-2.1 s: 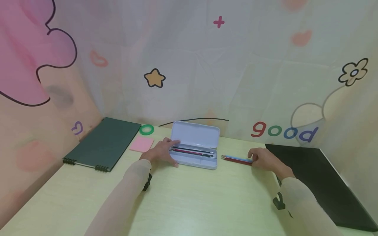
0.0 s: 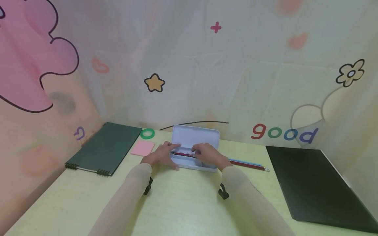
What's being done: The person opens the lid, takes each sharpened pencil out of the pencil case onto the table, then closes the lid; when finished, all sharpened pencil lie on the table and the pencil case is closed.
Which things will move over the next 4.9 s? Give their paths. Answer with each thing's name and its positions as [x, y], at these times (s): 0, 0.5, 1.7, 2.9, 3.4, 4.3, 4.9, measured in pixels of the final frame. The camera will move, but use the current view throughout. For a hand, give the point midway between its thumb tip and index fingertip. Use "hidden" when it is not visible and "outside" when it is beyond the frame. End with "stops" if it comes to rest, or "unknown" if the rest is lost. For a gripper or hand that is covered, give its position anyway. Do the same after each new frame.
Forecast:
bright red pencil: [190, 155] [190, 155] [190, 156] [203, 154] [210, 156] [233, 158] [242, 165]
right hand: [195, 152] [194, 154] [194, 154] [200, 152] [208, 153] [229, 157] [240, 163]

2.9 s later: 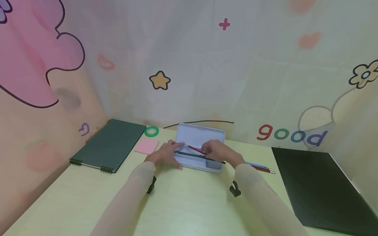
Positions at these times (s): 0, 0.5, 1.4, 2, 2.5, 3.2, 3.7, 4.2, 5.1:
bright red pencil: [207, 154] [215, 156] [238, 159] [246, 166] [245, 169] [245, 167] [243, 166] [248, 168] [248, 168]
right hand: [205, 152] [212, 153] [234, 157] [245, 164] [246, 166] [246, 163] [245, 162] [232, 155] [206, 153]

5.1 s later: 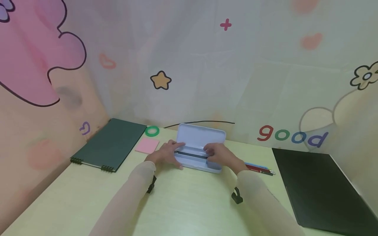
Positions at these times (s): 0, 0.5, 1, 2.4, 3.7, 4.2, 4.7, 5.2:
dark green pencil: [197, 156] [197, 156] [197, 156] [195, 155] [213, 151] [230, 156] [240, 161] [247, 166]
right hand: [207, 153] [206, 154] [199, 153] [196, 154] [213, 151] [228, 155] [237, 160] [245, 166]

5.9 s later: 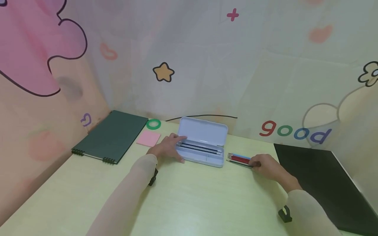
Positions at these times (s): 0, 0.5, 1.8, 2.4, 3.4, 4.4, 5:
black pencil: [199, 147] [199, 147] [199, 147] [199, 147] [198, 150] [207, 146] [216, 146]
right hand: [248, 165] [251, 164] [232, 149] [211, 147] [200, 149] [208, 145] [216, 144]

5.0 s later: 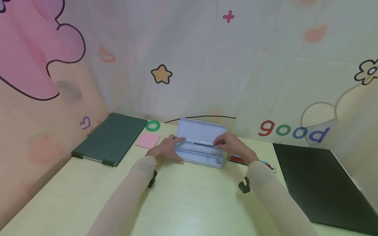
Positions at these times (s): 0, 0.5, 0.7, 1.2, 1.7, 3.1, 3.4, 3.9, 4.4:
black pencil: [214, 146] [223, 145] [229, 147] [242, 155] [247, 162] [249, 165] stops
right hand: [215, 145] [223, 144] [227, 146] [237, 153] [243, 160] [249, 162] [249, 161] [235, 152] [218, 146]

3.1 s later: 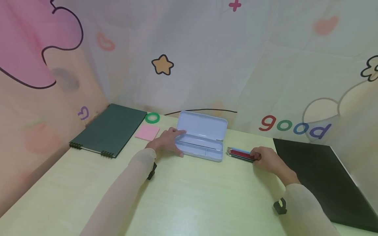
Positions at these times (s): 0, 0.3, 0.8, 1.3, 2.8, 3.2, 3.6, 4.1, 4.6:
dark blue pencil: [198, 146] [198, 146] [198, 146] [198, 146] [197, 145] [201, 146] [209, 142] [222, 145] [240, 153]
right hand: [249, 157] [249, 156] [235, 147] [219, 140] [200, 145] [201, 144] [208, 142] [218, 143] [235, 151]

